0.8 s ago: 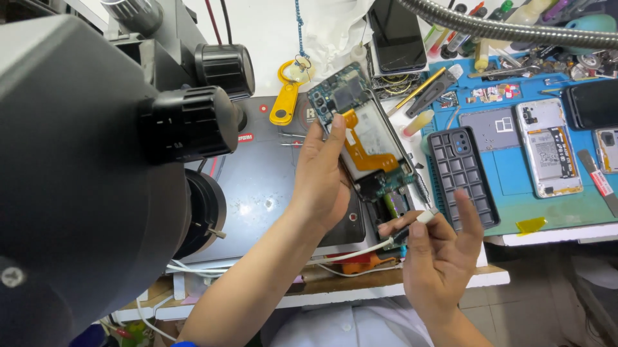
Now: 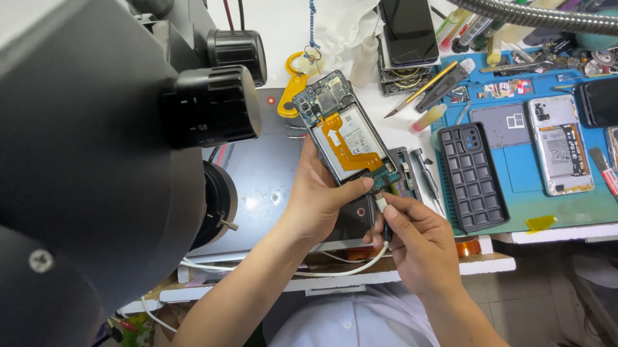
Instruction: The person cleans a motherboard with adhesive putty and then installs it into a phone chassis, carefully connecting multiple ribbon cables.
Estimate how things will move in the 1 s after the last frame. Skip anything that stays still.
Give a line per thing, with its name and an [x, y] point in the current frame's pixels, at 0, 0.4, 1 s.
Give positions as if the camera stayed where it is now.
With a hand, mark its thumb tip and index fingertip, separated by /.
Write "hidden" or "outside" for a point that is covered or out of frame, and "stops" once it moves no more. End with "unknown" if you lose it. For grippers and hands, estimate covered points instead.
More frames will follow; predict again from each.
opened phone chassis with orange ribbon cable: [346, 134] [343, 135] [357, 148]
white USB charging cable: [384, 250] [382, 253] [392, 262]
left hand: [370, 179]/[341, 128] [370, 188]/[340, 134] [376, 200]/[348, 139]
right hand: [389, 213]/[378, 199] [388, 215]/[377, 204] [394, 222]/[399, 228]

